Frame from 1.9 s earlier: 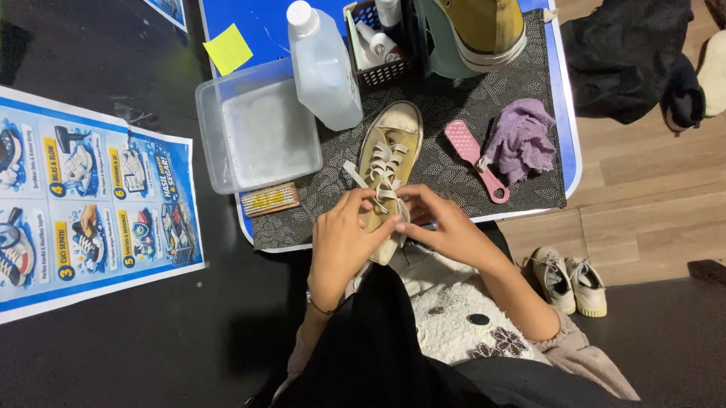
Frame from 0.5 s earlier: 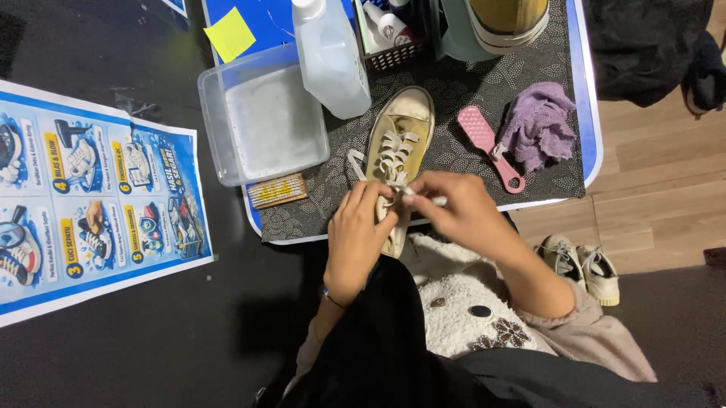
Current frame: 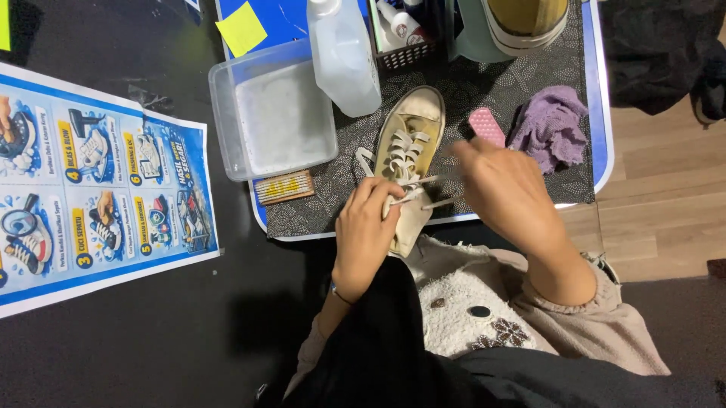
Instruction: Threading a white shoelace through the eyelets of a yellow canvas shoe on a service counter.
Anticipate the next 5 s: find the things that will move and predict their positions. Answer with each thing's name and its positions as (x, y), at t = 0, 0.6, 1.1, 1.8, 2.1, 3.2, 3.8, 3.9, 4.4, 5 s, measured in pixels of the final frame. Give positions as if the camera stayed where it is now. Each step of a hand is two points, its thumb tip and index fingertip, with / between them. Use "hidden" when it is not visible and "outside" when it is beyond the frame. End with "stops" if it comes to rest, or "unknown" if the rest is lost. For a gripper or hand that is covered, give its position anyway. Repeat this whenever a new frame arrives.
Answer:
yellow canvas high-top shoe: (406, 168) (406, 168) (412, 171) (405, 167) (404, 164) (398, 177) (397, 177) (398, 177) (389, 177) (388, 162)
white shoelace: (405, 168) (410, 168) (417, 172) (418, 168) (418, 161) (416, 165) (415, 165) (415, 165) (394, 168) (399, 151)
left hand: (395, 206)/(398, 200) (396, 207)/(402, 203) (403, 205)/(411, 194) (411, 211)/(407, 188) (426, 214)/(411, 190) (392, 209)/(394, 200) (395, 208)/(400, 199) (396, 209)/(399, 199) (364, 195)/(358, 184) (364, 181)/(366, 166)
right hand: (471, 187)/(462, 171) (455, 157)/(462, 125) (484, 186)/(443, 181) (435, 226)/(451, 232) (469, 191)/(458, 208) (418, 211)/(421, 202) (416, 218)/(415, 213) (420, 214)/(413, 210) (540, 190)/(515, 215) (392, 184)/(384, 140)

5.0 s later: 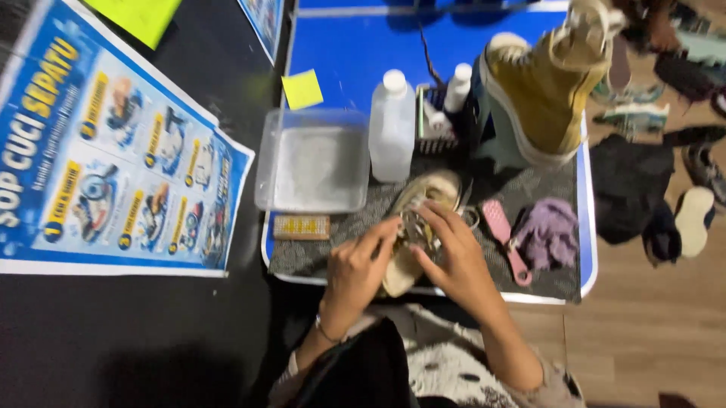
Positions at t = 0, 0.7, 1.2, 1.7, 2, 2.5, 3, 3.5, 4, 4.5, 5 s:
left hand: (389, 238)/(396, 225) (391, 247)/(402, 231) (375, 232)/(379, 215) (380, 235)/(385, 222) (385, 239)/(392, 226) (382, 239)/(391, 225) (379, 238)/(387, 224) (386, 240)/(391, 221) (382, 231)/(392, 219) (381, 230)/(392, 211) (375, 226)/(385, 215)
right hand: (413, 247)/(416, 207) (422, 238)/(418, 236) (498, 232)/(496, 222) (407, 248)/(426, 253) (430, 236)/(431, 244) (487, 279)/(456, 229) (571, 313)/(503, 226) (532, 284)/(507, 262) (409, 245)/(421, 248) (430, 244)/(432, 254) (450, 290)/(442, 287)

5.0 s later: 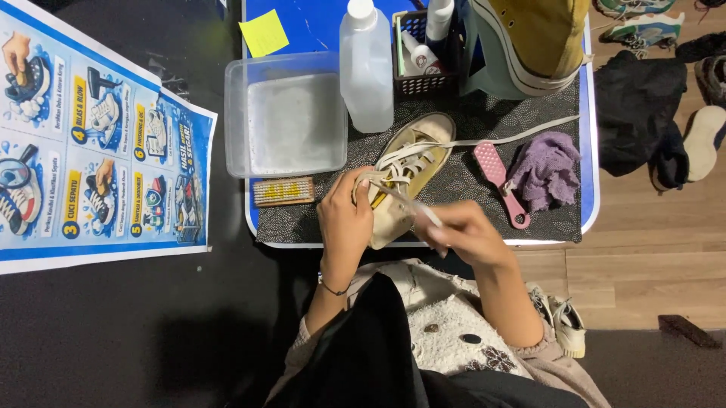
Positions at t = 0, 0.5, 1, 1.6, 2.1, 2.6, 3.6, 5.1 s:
yellow canvas high-top shoe: (404, 176) (406, 175) (415, 169) (421, 175) (414, 171) (424, 187) (415, 206) (417, 204)
white shoelace: (404, 172) (409, 172) (416, 173) (421, 169) (413, 156) (424, 161) (414, 178) (407, 172)
left hand: (362, 183)/(371, 170) (364, 182)/(372, 169) (402, 204)/(404, 196) (410, 195)/(413, 183) (386, 182)/(395, 167) (408, 177)/(409, 164) (408, 228)/(408, 217) (418, 221)/(421, 198)
right hand: (445, 244)/(436, 241) (524, 221)/(481, 205) (470, 224)/(479, 212) (451, 213)/(455, 207) (396, 228)/(414, 243) (443, 235)/(454, 256) (437, 256)/(445, 264) (453, 240)/(457, 249)

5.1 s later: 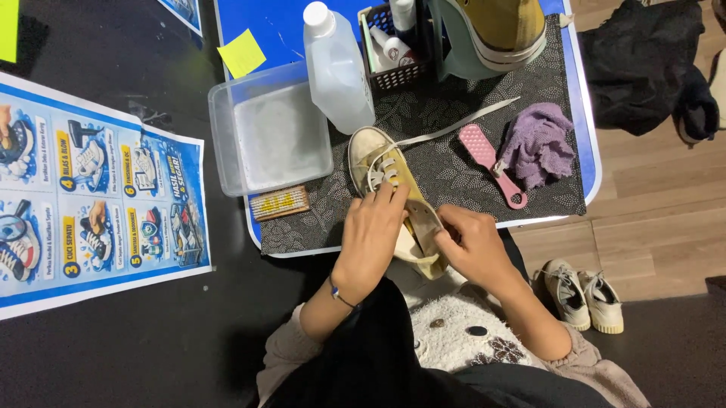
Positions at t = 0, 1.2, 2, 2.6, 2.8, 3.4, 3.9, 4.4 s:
white shoelace: (383, 168) (378, 190) (384, 173) (371, 175) (377, 184) (416, 183) (380, 178) (382, 181)
left hand: (403, 214)/(402, 192) (382, 238)/(353, 253) (402, 217)/(399, 210) (288, 185)/(289, 181) (354, 192)/(357, 183) (385, 203)/(391, 172) (399, 236)/(388, 228) (388, 235)/(372, 239)
right hand: (440, 229)/(446, 238) (450, 225)/(455, 233) (443, 225)/(447, 236) (452, 224)/(447, 220) (440, 226)/(443, 178) (506, 169)/(508, 196) (416, 219)/(408, 213) (384, 202)/(391, 201)

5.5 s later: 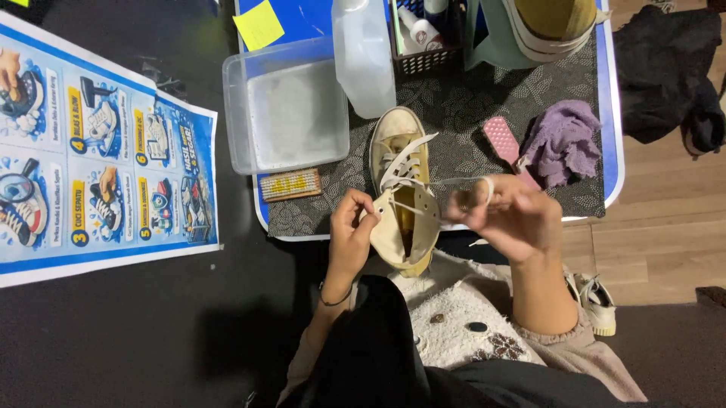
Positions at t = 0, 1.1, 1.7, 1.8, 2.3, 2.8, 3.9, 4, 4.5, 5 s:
yellow canvas high-top shoe: (403, 190) (407, 187) (418, 183) (423, 183) (417, 185) (420, 185) (435, 179) stops
white shoelace: (411, 176) (470, 188) (416, 159) (416, 157) (398, 169) (400, 156) (409, 152) (405, 155) (422, 152) (396, 151)
left hand: (375, 211)/(369, 210) (369, 212)/(367, 212) (441, 198)/(433, 196) (441, 194)/(429, 195) (315, 148)/(318, 130) (427, 189)/(420, 188) (417, 181)/(411, 182) (392, 162)/(386, 175) (406, 183)/(425, 159) (407, 170)/(392, 172)
right hand: (516, 204)/(473, 199) (649, 145)/(620, 150) (441, 236)/(461, 241) (445, 233)/(465, 243) (444, 232)/(459, 240) (422, 224)/(440, 234) (474, 192)/(481, 217) (480, 191)/(487, 215) (468, 196)/(477, 220) (472, 195)/(479, 219)

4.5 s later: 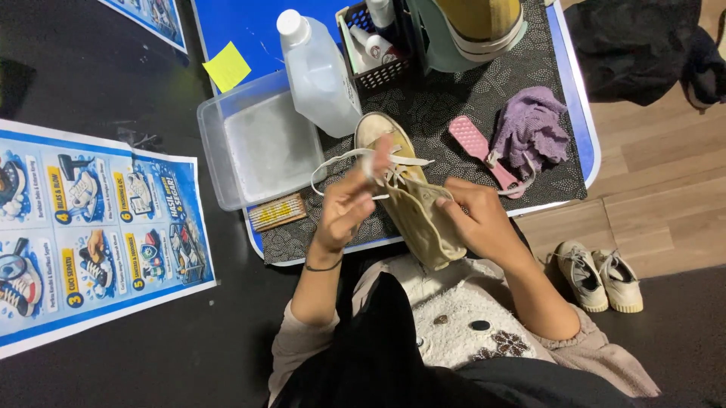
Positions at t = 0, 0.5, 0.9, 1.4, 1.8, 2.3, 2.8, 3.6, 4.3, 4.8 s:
yellow canvas high-top shoe: (408, 190) (409, 188) (411, 188) (409, 186) (395, 183) (398, 192) (386, 188) (388, 189) (396, 192) (396, 198)
white shoelace: (383, 167) (364, 167) (356, 174) (362, 184) (374, 170) (371, 171) (356, 170) (375, 163) (430, 171) (362, 196)
left hand: (370, 199)/(385, 174) (375, 184)/(362, 188) (211, 184)/(228, 173) (315, 201)/(298, 201) (426, 236)/(402, 216) (399, 241)/(382, 237) (399, 244)/(383, 232) (392, 243)/(380, 235) (389, 243)/(379, 235) (386, 247)/(374, 238)
right hand: (438, 201)/(451, 222) (442, 198)/(454, 221) (444, 195)/(455, 220) (436, 202)/(420, 177) (405, 219)/(398, 191) (415, 161)/(416, 154) (399, 196)/(389, 183) (396, 196)/(390, 186) (587, 92)/(592, 107) (397, 190)/(392, 179)

